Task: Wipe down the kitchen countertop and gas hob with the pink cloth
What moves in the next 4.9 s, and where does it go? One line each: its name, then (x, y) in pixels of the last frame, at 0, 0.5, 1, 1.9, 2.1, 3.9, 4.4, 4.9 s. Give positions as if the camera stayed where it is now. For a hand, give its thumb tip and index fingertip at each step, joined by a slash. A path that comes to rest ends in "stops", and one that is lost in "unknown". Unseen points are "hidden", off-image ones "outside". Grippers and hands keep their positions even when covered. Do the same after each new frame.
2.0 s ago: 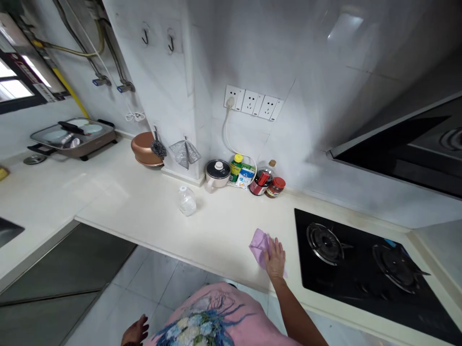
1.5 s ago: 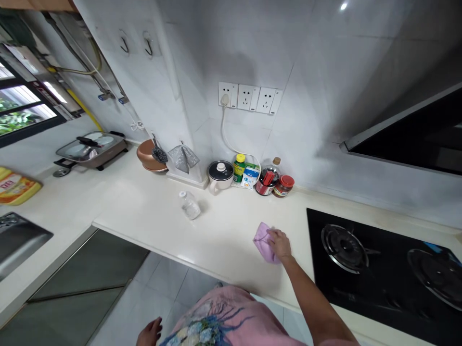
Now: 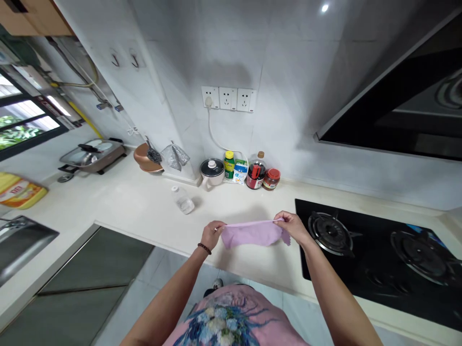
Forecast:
pink cloth: (253, 234) (242, 242) (242, 248) (244, 254) (244, 254) (233, 242) (244, 246) (245, 244)
left hand: (225, 225)/(226, 228) (221, 257)/(223, 260) (221, 254)/(220, 263) (217, 249)/(218, 244) (228, 253)/(236, 240) (222, 250)/(221, 238) (230, 253)/(230, 250) (230, 259)/(235, 252)
right hand: (274, 221)/(275, 221) (269, 260)/(271, 262) (267, 266)/(268, 264) (267, 247)/(273, 252) (263, 253)/(269, 255) (238, 240)/(234, 241) unknown

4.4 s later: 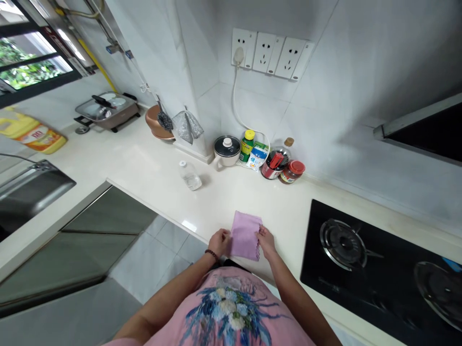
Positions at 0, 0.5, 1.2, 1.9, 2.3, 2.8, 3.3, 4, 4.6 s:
pink cloth: (245, 235) (246, 233) (248, 232) (255, 228) (274, 236) (266, 207) (263, 189) (247, 182) (238, 188)
left hand: (230, 239)/(230, 236) (228, 245)/(234, 238) (238, 237)/(240, 239) (217, 219)/(215, 211) (191, 213)/(186, 207) stops

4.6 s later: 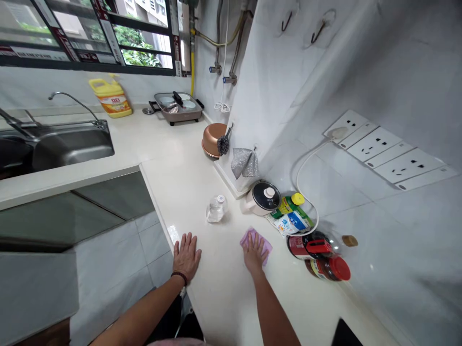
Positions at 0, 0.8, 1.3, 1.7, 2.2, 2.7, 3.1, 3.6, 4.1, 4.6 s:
pink cloth: (256, 246) (251, 230) (240, 290) outside outside outside outside outside (275, 335) (256, 286)
clear plastic bottle with white cap: (216, 210) (216, 210) (216, 210) (216, 210) (216, 207) (223, 240) (249, 283) (228, 253) (219, 216) (222, 216)
left hand: (197, 251)/(195, 238) (197, 252)/(196, 238) (197, 251)/(195, 238) (198, 253)/(195, 238) (221, 216)/(213, 198) (217, 252)/(221, 232) (234, 292)/(242, 270) (225, 267)/(225, 244) (222, 222)/(213, 207) (218, 226)/(216, 204)
right hand: (247, 244)/(251, 235) (242, 228)/(245, 220) (226, 295)/(231, 277) outside outside/(267, 342) outside/(274, 337) outside/(274, 337) outside/(276, 331) (261, 323)/(271, 313) (244, 280)/(250, 268)

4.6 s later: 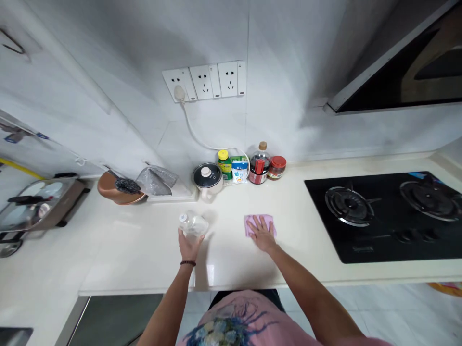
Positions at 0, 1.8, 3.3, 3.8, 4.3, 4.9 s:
pink cloth: (260, 226) hidden (302, 202) (294, 177) (291, 181) (280, 222)
left hand: (201, 234)/(182, 225) (180, 267)/(172, 261) (210, 263)/(203, 257) (209, 266)/(203, 258) (209, 265)/(203, 258) (210, 263)/(204, 256)

